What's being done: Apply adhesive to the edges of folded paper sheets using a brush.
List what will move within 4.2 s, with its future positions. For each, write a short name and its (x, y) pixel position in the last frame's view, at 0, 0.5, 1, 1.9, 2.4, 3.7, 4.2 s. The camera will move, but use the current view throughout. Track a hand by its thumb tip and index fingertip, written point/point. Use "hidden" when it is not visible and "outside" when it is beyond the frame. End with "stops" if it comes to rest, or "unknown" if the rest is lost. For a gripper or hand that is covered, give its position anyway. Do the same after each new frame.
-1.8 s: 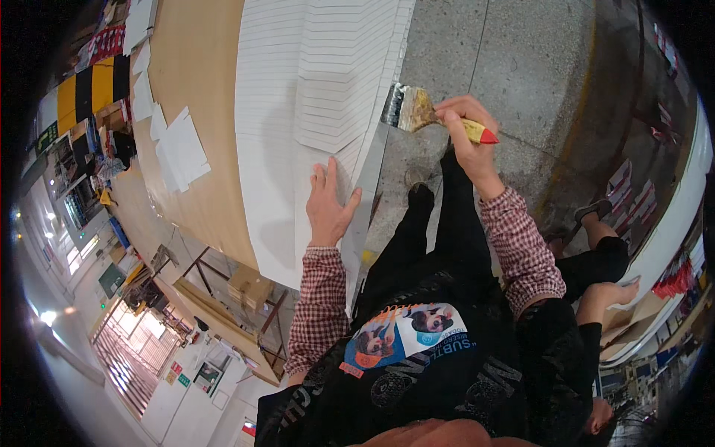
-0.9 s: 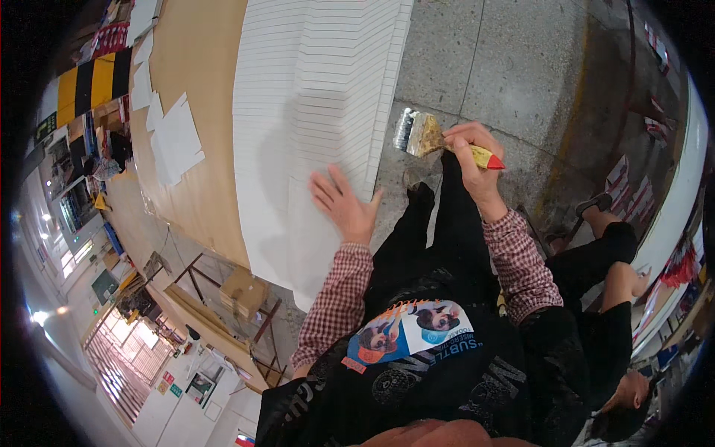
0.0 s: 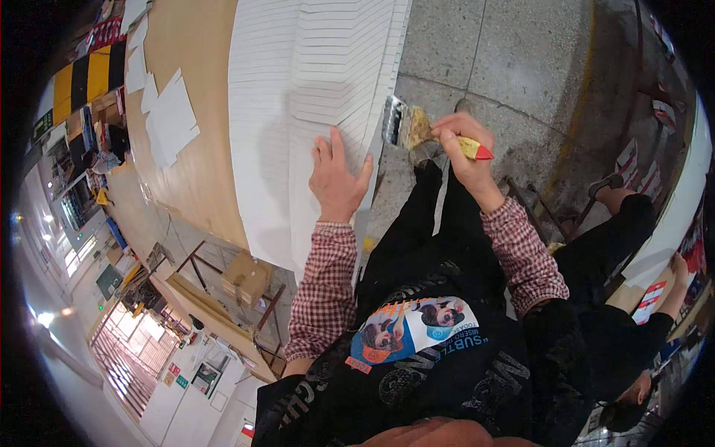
glue brush with yellow and red handle: (430, 132) (437, 139) (427, 144) (412, 166) (410, 199) (409, 236) (405, 226)
left hand: (369, 159)/(333, 130) (367, 193)/(331, 162) (359, 191)/(331, 160) (347, 223)/(319, 195) (360, 216)/(326, 192) (361, 234)/(324, 217) (346, 254)/(322, 229)
right hand: (446, 130)/(442, 134) (454, 140)/(450, 144) (442, 149)/(439, 151) (425, 170)/(422, 170) (422, 201)/(420, 201) (419, 236)/(416, 235) (415, 229)/(412, 228)

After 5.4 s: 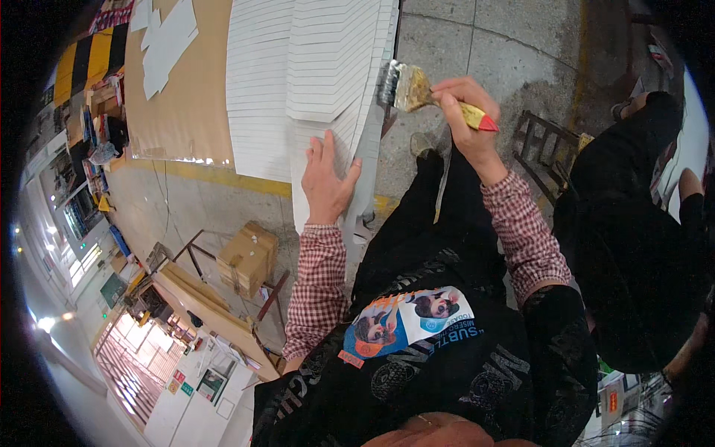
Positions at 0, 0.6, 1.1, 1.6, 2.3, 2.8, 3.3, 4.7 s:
glue brush with yellow and red handle: (430, 95) (425, 134) (426, 135) (417, 144) (425, 172) (421, 162) (426, 167) (461, 168)
left hand: (359, 163)/(326, 132) (370, 158)/(328, 131) (357, 189)/(325, 156) (357, 183)/(328, 152) (362, 196)/(332, 160) (357, 188)/(338, 149) (369, 169)/(347, 132) (380, 167)/(349, 129)
right hand: (443, 97)/(440, 99) (440, 130)/(437, 134) (441, 136)/(438, 139) (429, 148)/(427, 149) (438, 173)/(435, 174) (435, 163)/(432, 162) (440, 173)/(438, 172) (477, 164)/(475, 166)

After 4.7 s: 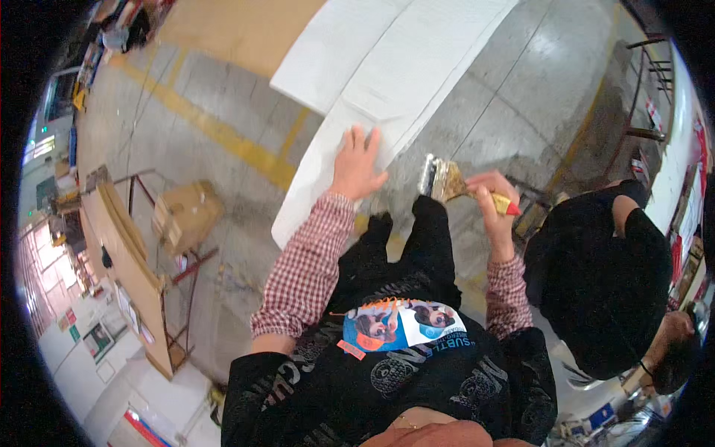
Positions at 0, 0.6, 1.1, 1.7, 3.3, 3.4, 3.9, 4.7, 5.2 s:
glue brush with yellow and red handle: (465, 188) (541, 74) (575, 50) outside hidden hidden hidden hidden hidden
left hand: (382, 173)/(374, 130) (344, 212)/(325, 171) outside outside outside outside outside unknown
right hand: (479, 188)/(475, 191) (575, 92)/(557, 85) (599, 66)/(589, 60) unknown

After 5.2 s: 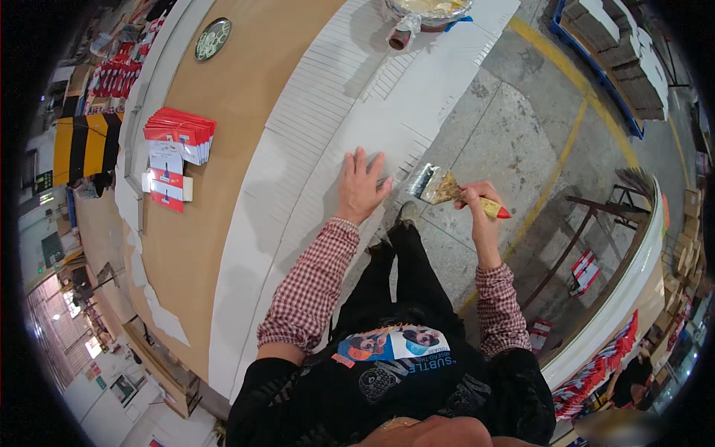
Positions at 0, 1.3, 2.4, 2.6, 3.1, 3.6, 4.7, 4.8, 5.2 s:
glue brush with yellow and red handle: (458, 192) (448, 177) (454, 161) (460, 158) (466, 162) (462, 177) (426, 207) (427, 218) (426, 206)
left hand: (387, 179)/(380, 152) (382, 176)/(382, 158) (380, 178)/(380, 159) (379, 178)/(379, 159) (379, 177)/(380, 159) (385, 195)/(372, 166) (382, 190)/(379, 165) (381, 202)/(370, 173) (365, 216)/(358, 189)
right hand: (470, 190)/(465, 195) (457, 175)/(458, 181) (464, 157)/(462, 162) (470, 156)/(468, 159) (478, 157)/(475, 162) (474, 175)/(471, 181) (436, 208)/(436, 212) (437, 219)/(437, 223) (435, 212)/(433, 214)

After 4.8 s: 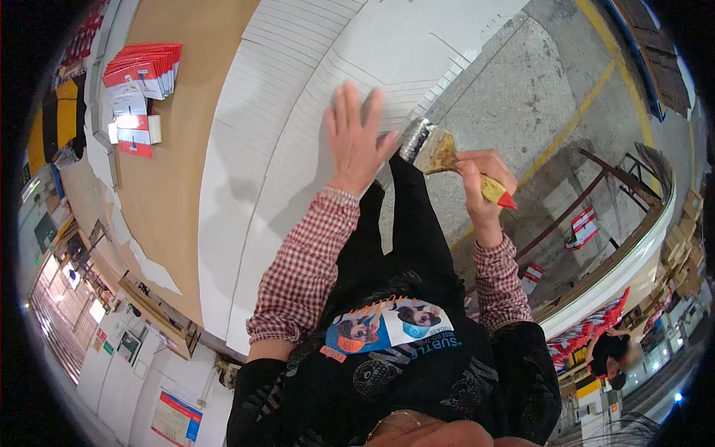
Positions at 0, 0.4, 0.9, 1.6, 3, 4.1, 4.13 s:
glue brush with yellow and red handle: (454, 160) (454, 145) (437, 177) (429, 183) (399, 212) (372, 248) (373, 250)
left hand: (391, 130)/(379, 94) (370, 146)/(363, 113) (375, 149)/(365, 113) (351, 169)/(345, 138) (334, 211)/(320, 185) (314, 223)/(307, 204) (314, 223)/(307, 204)
right hand: (467, 163)/(466, 168) (465, 153)/(462, 156) (448, 183)/(447, 185) (437, 193)/(436, 194) (408, 219)/(407, 219) (378, 254)/(379, 254) (379, 254)/(379, 254)

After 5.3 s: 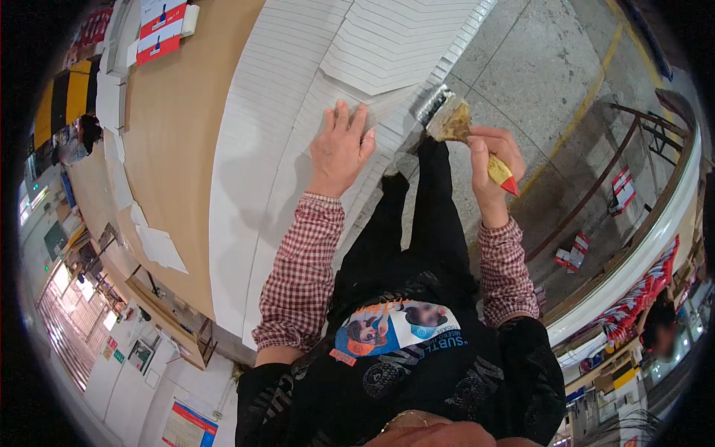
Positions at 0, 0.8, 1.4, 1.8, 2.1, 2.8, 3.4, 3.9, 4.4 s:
glue brush with yellow and red handle: (465, 133) (444, 156) (439, 167) (433, 176) (423, 198) (411, 192) (396, 210) (397, 237) (417, 235)
left hand: (369, 132)/(362, 105) (360, 148)/(350, 121) (360, 175)/(337, 145) (352, 166)/(341, 140) (353, 189)/(330, 165) (343, 187)/(332, 162) (332, 201)/(326, 180) (340, 217)/(319, 195) (333, 213)/(319, 191)
right hand: (473, 136)/(473, 139) (454, 157)/(453, 159) (449, 174)/(448, 176) (439, 180)/(439, 184) (431, 200)/(432, 203) (420, 199)/(419, 201) (407, 216)/(408, 217) (406, 239)/(406, 239) (437, 250)/(430, 245)

